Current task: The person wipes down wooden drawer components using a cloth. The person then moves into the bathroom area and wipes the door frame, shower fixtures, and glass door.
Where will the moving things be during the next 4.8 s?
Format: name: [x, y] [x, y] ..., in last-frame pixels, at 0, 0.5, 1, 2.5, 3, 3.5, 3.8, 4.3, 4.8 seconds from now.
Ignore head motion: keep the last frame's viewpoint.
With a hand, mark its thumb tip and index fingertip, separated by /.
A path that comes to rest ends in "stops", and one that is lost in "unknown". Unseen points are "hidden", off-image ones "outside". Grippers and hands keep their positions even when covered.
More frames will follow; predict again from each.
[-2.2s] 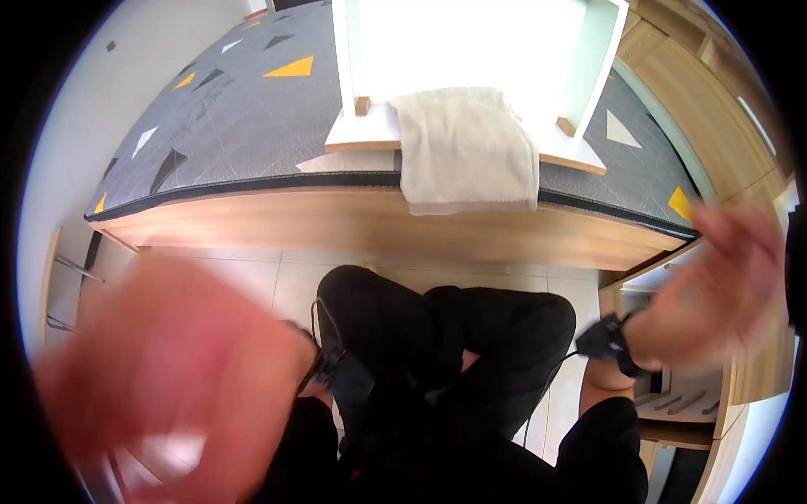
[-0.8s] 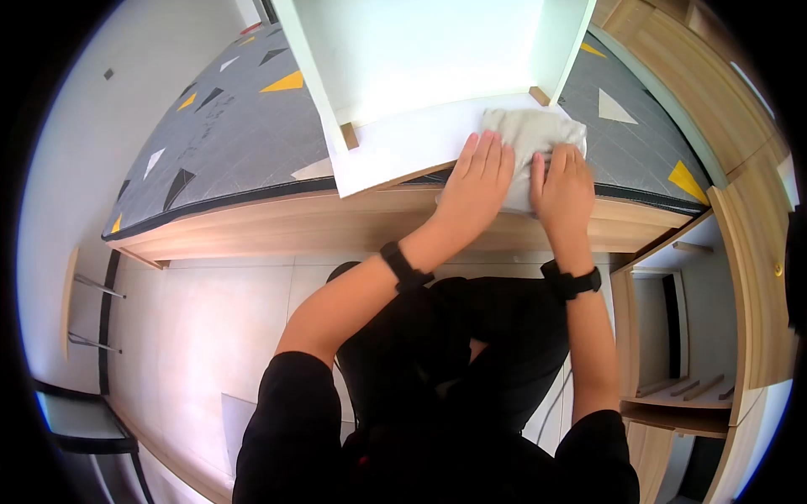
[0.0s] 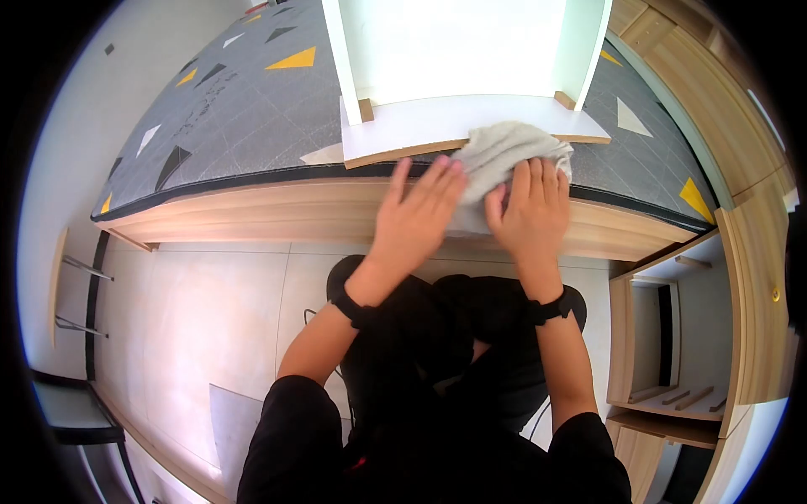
light grey cloth: [511, 157] [442, 158] [414, 149] [409, 148] [546, 154] [538, 148] [460, 143] [459, 180] [512, 243]
left hand: [434, 194]/[452, 168] [380, 187]/[390, 155] [400, 175]/[398, 141] [390, 177]/[377, 143] [540, 184]/[536, 147] [511, 186]/[511, 146] [416, 184]/[418, 145] [419, 216]/[427, 197] [473, 260]/[488, 246]
right hand: [498, 180]/[516, 164] [437, 174]/[446, 166] [426, 173]/[435, 163] [408, 181]/[416, 154] [560, 179]/[568, 167] [539, 172]/[550, 153] [453, 169]/[463, 151] [469, 201]/[467, 187] [517, 253]/[520, 241]

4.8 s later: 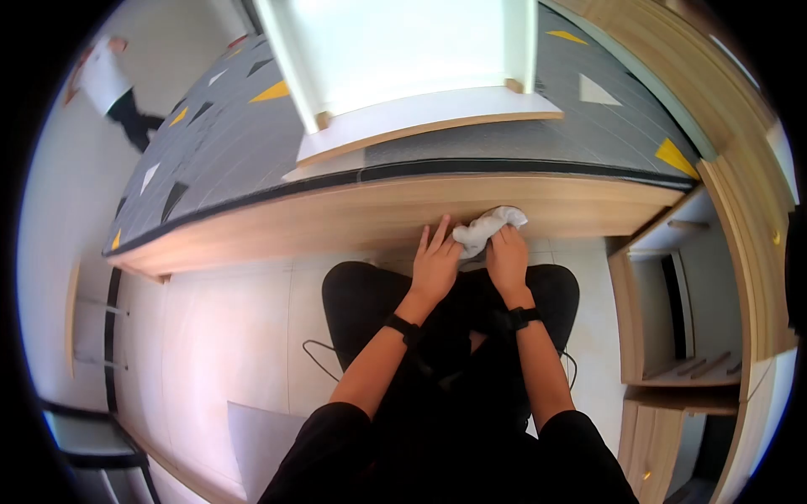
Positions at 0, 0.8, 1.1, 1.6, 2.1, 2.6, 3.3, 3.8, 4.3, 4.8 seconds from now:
light grey cloth: [487, 231] [743, 273] [752, 263] [747, 259] [747, 264] [754, 348] [739, 241] [572, 216] [469, 144] [470, 124]
white drawer with wooden front: [410, 60] [410, 60] [410, 60] [410, 60] [410, 60] [410, 60] [410, 60] [410, 60] [387, 53] [387, 51]
left hand: [448, 252]/[459, 237] [722, 257]/[739, 246] [718, 240]/[735, 237] [725, 232]/[737, 236] [721, 243]/[733, 240] [743, 349]/[758, 338] [717, 238]/[732, 221] [547, 177]/[586, 156] [415, 146]/[404, 108] [409, 128]/[380, 108]
right hand: [489, 238]/[489, 226] [734, 274]/[754, 267] [737, 267]/[744, 259] [736, 265]/[742, 260] [734, 273]/[749, 259] [742, 379]/[757, 367] [725, 260]/[738, 245] [586, 217]/[607, 203] [505, 148]/[505, 114] [491, 107]/[481, 93]

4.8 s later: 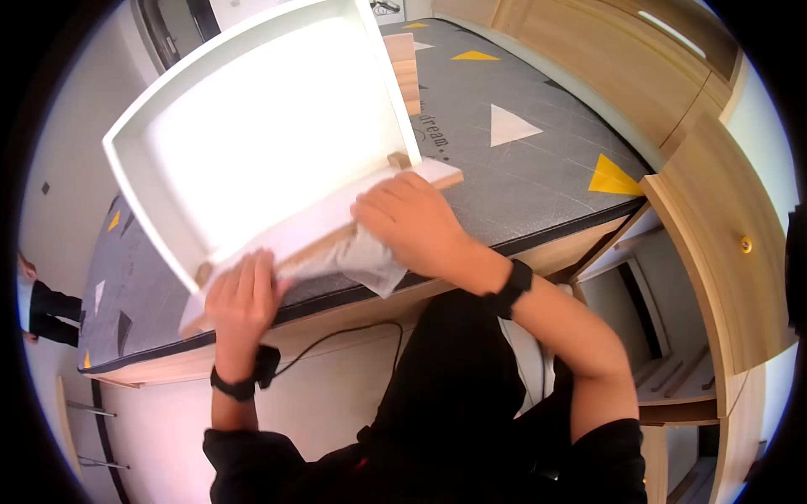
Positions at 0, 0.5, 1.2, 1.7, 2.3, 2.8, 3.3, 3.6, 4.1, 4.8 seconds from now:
light grey cloth: [357, 258] [232, 270] [463, 323] [515, 254] [591, 259] [599, 219] [604, 189] [600, 182] [600, 189] hidden
white drawer with wooden front: [271, 157] [313, 223] [259, 195] stops
left hand: [292, 284]/[259, 264] [177, 250]/[167, 228] [403, 279]/[429, 265] [415, 267]/[419, 247] [481, 247]/[456, 225] [481, 232]/[472, 230] [457, 258]/[457, 248] [453, 264]/[458, 250] [458, 270]/[460, 253] unknown
right hand: [380, 225]/[364, 213] [265, 233]/[246, 220] [483, 302]/[459, 302] [537, 241]/[525, 209] [617, 246]/[622, 217] [629, 197]/[646, 179] [612, 194]/[621, 162] [605, 184]/[613, 147] [606, 198]/[607, 165] unknown

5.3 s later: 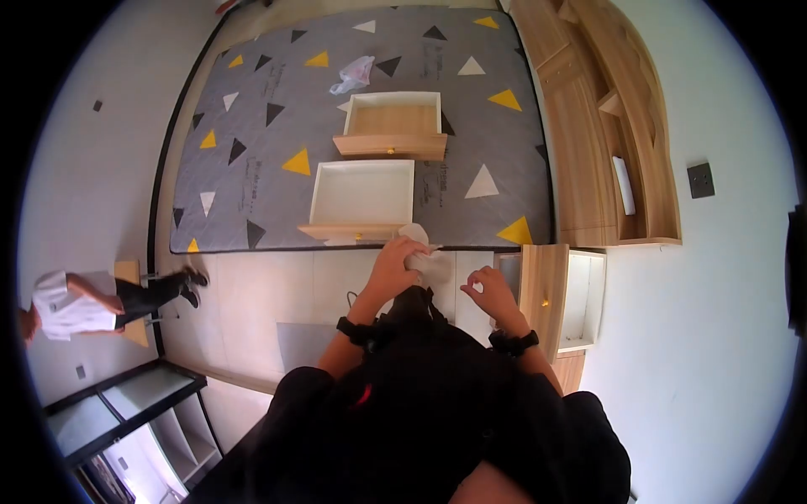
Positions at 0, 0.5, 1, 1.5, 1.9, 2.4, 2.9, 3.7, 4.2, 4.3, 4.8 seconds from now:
light grey cloth: [425, 256] [511, 246] [676, 281] [669, 237] [665, 237] [667, 315] [592, 362] [475, 493] outside outside outside
left hand: [411, 267]/[424, 250] [504, 226]/[536, 216] [653, 247]/[674, 245] [673, 246]/[671, 235] [663, 246]/[667, 240] [653, 278]/[659, 278] [597, 371]/[598, 373] [496, 489]/outside outside outside outside
right hand: [464, 293]/[468, 277] [520, 243]/[522, 235] [686, 293]/[695, 290] [661, 235]/[672, 246] [652, 242]/[669, 253] [665, 328]/[665, 331] [599, 376]/[593, 377] [452, 484]/[452, 498] outside outside outside

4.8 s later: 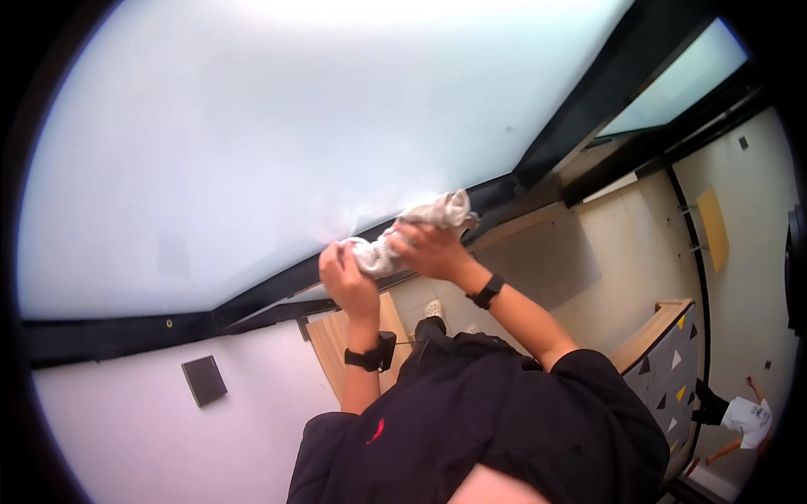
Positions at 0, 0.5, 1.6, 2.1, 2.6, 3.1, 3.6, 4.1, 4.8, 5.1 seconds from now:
light grey cloth: [406, 233] [517, 220] [579, 157] [549, 134] [543, 133] [545, 164] [542, 128] [459, 86] [393, 55] [349, 27]
black-framed frosted glass door: [643, 120] [643, 120] [598, 114] [579, 111] [586, 55] stops
left hand: [358, 251]/[348, 239] [493, 229]/[503, 212] [598, 171]/[602, 165] [574, 142]/[582, 130] [555, 153]/[565, 135] [530, 166]/[531, 158] [527, 129]/[524, 125] [434, 89]/[432, 88] [378, 66]/[377, 68] [338, 30]/[336, 34]
right hand: [402, 251]/[390, 234] [519, 227]/[523, 212] [573, 147]/[572, 144] [543, 117]/[543, 110] [538, 150]/[536, 141] [554, 166]/[552, 158] [553, 133]/[551, 125] [474, 78]/[471, 71] [398, 46]/[393, 45] [350, 21]/[344, 23]

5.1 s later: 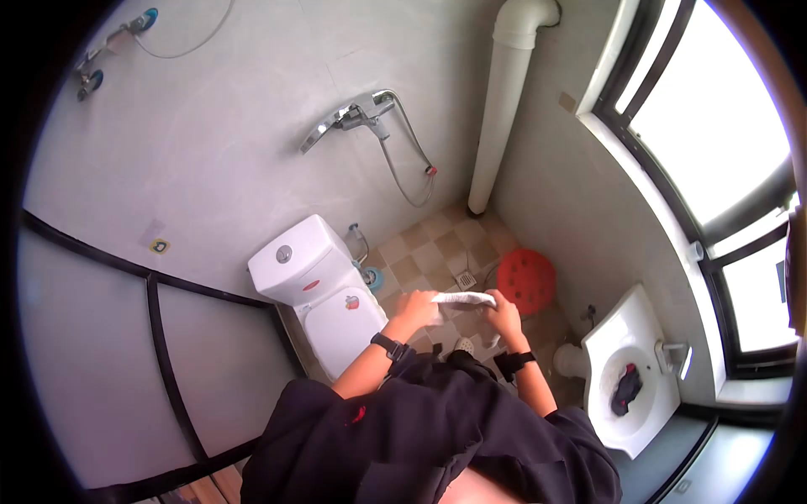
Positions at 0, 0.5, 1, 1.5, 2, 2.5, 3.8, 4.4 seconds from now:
light grey cloth: [463, 302] [408, 151] [361, 104] [382, 128] [377, 134] [377, 141] [406, 431] [405, 485]
left hand: [433, 295]/[436, 289] [381, 166]/[372, 147] [370, 109]/[352, 93] [400, 162]/[393, 149] [379, 131]/[363, 128] [380, 135]/[373, 134] [397, 416]/[388, 427] [418, 470]/[391, 482]
right hand: [490, 297]/[489, 285] [437, 130]/[438, 115] [359, 90]/[352, 95] [396, 130]/[385, 126] [384, 131]/[379, 117] [394, 145]/[390, 136] [381, 402]/[373, 410] [384, 440]/[370, 448]

